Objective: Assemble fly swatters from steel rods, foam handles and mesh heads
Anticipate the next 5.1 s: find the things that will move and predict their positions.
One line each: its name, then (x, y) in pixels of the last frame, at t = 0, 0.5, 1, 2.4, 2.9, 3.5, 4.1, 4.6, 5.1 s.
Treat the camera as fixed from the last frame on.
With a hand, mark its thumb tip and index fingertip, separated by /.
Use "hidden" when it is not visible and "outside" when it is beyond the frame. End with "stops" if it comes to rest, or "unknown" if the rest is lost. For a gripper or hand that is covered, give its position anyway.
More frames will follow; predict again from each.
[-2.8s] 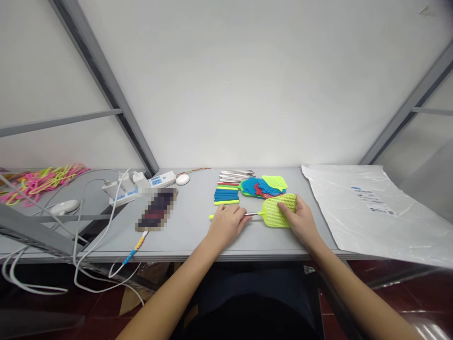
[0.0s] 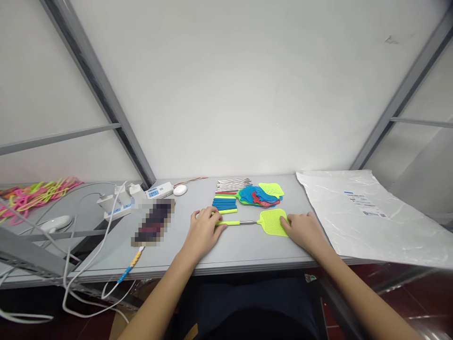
steel rod: hidden hidden hidden hidden (233, 168) (242, 179) (218, 167) (224, 167) (226, 167)
left hand: (224, 223)/(222, 222) (226, 224)/(222, 223) (224, 207)/(224, 207) unknown
right hand: (282, 217)/(290, 229) (282, 215)/(289, 228) (277, 200)/(280, 206) (275, 199)/(277, 198) (274, 197)/(276, 196) (274, 198)/(275, 201) (267, 190)/(270, 194) (249, 178)/(247, 175) (245, 179)/(246, 176)

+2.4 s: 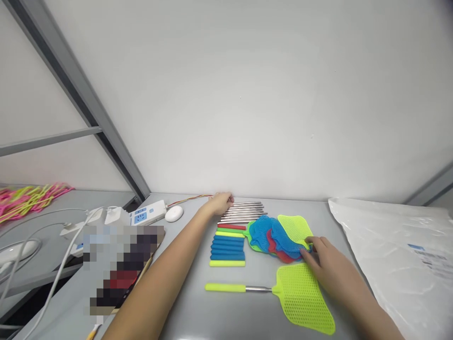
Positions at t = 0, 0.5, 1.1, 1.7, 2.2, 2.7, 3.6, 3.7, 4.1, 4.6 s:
steel rod: hidden (245, 191) (258, 218) (225, 186) (234, 186) (236, 185) (221, 204) (219, 210) (206, 222) (205, 222)
steel rod: hidden (243, 198) (243, 198) (243, 198) (245, 191) (246, 192) (240, 213) (239, 216) (225, 224) (224, 221)
right hand: (304, 249)/(305, 243) (303, 246)/(303, 240) (302, 246)/(303, 249) (294, 238)/(297, 241) (266, 205)/(262, 197) (260, 205)/(260, 198) (265, 222)/(261, 214) (263, 225)/(258, 216) (254, 229)/(249, 221) (246, 224)/(247, 212)

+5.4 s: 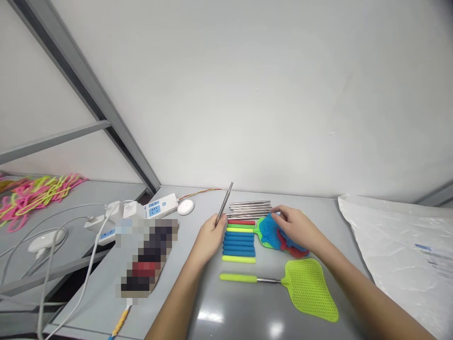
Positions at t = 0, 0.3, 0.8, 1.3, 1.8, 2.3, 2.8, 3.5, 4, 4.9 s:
steel rod: (224, 202) (223, 209) (217, 239) (224, 264) (280, 247) (294, 229) (295, 235) (289, 236) (289, 239) (288, 226)
lime green foam handle: (239, 259) (239, 259) (239, 259) (239, 259) (239, 259) (239, 259) (239, 259) (247, 258) (250, 257) (252, 230)
left hand: (227, 217)/(228, 226) (224, 222)/(227, 224) (217, 254)/(205, 271) (221, 278)/(215, 292) (240, 211)/(241, 215) (234, 206)/(235, 207) (249, 235)/(245, 238) (253, 267)/(248, 263) (253, 263)/(251, 261) (253, 236)/(259, 232)
right hand: (274, 214)/(270, 216) (290, 237)/(285, 239) (316, 250)/(309, 243) (244, 282)/(242, 262) (294, 227)/(289, 234) (311, 216)/(306, 222) (315, 219)/(305, 227) (306, 221)/(300, 229) (305, 222)/(301, 231) (310, 221)/(304, 225)

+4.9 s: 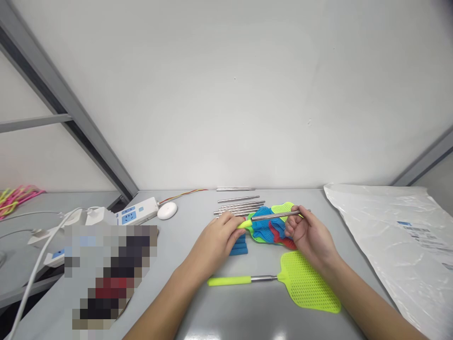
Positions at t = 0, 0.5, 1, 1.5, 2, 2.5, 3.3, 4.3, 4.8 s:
steel rod: (279, 215) (278, 217) (274, 222) (262, 224) (254, 236) (248, 249) (253, 254) (266, 238) (285, 214)
lime green foam handle: (242, 226) (244, 226) (247, 232) (238, 226) (224, 228) (219, 242) (229, 250) (246, 235) (266, 209)
left hand: (242, 229)/(249, 225) (243, 231)/(248, 224) (247, 236)/(250, 230) (243, 231)/(245, 220) (186, 196)/(209, 201) (179, 196)/(213, 199) (194, 203)/(235, 213) (233, 216)/(226, 232) (218, 186)/(215, 187)
right hand: (300, 206)/(295, 211) (300, 205)/(293, 211) (290, 211)/(282, 217) (277, 221)/(274, 222) (268, 236)/(260, 237) (261, 253)/(253, 253) (259, 260)/(263, 268) (271, 241)/(265, 241) (290, 213)/(291, 223)

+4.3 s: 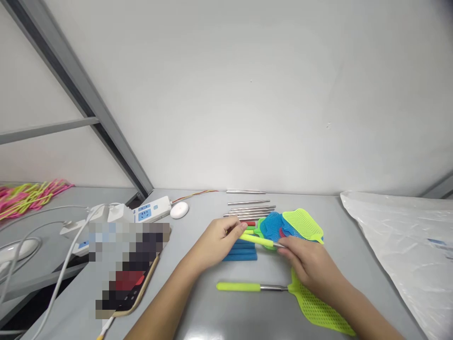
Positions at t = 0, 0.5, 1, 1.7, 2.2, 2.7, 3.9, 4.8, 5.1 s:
assembled lime green fly swatter: (284, 288) (284, 288) (284, 288) (284, 288) (284, 288) (277, 288) (271, 198) (264, 202) (264, 202)
steel rod: (277, 246) (298, 222) (273, 188) (266, 190) (269, 196) (289, 305) hidden (314, 247) (310, 272)
lime green foam handle: (256, 240) (278, 212) (259, 178) (252, 181) (252, 192) (258, 310) hidden (286, 233) (280, 257)
blue foam handle: (239, 258) (239, 258) (239, 258) (239, 258) (239, 258) (239, 258) (239, 258) (246, 307) (243, 271)
left hand: (245, 222)/(236, 237) (228, 188)/(225, 189) (230, 191)/(227, 191) (229, 191)/(229, 197) (238, 192)/(235, 193) (254, 205)/(253, 201) (253, 215)/(254, 210) (254, 318)/(247, 308) (250, 286)/(246, 261)
right hand: (283, 250)/(276, 249) (303, 222)/(303, 232) (269, 193)/(276, 199) (269, 196)/(269, 199) (272, 198)/(273, 203) (292, 303)/(289, 297) (266, 200)/(264, 200) (304, 248)/(307, 258) (303, 277)/(305, 280)

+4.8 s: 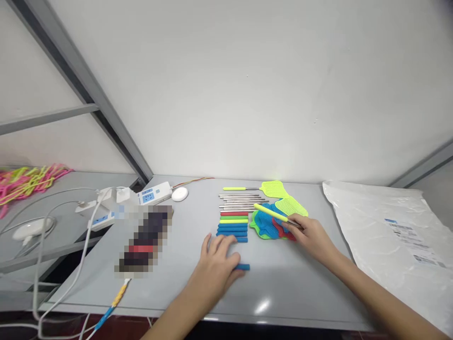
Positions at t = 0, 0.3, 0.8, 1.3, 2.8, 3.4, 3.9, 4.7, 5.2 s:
steel rod: (292, 223) (286, 240) (285, 240) (275, 223) (269, 204) (270, 208) (268, 207) (260, 210) (258, 212)
lime green foam handle: (271, 212) (264, 231) (262, 231) (258, 221) (247, 215) (249, 218) (248, 217) (240, 218) (238, 218)
lime green mesh head: (292, 208) (292, 208) (292, 208) (292, 208) (308, 197) (305, 191) (304, 191) (302, 200) (297, 203)
blue foam handle: (236, 267) (235, 244) stops
left hand: (242, 272)/(237, 267) (240, 252)/(237, 234) (255, 255)/(254, 208) (259, 228)/(255, 216) (247, 219)/(250, 216) (250, 222)/(250, 223) (249, 221)/(249, 222) (246, 220)/(238, 226) (244, 219)/(237, 225)
right hand: (284, 223)/(286, 231) (281, 244)/(282, 246) (282, 243)/(279, 244) (273, 228)/(273, 226) (321, 197)/(322, 196) (315, 198)/(304, 199) (313, 198)/(304, 208) (304, 210)/(308, 223) (300, 213)/(301, 225)

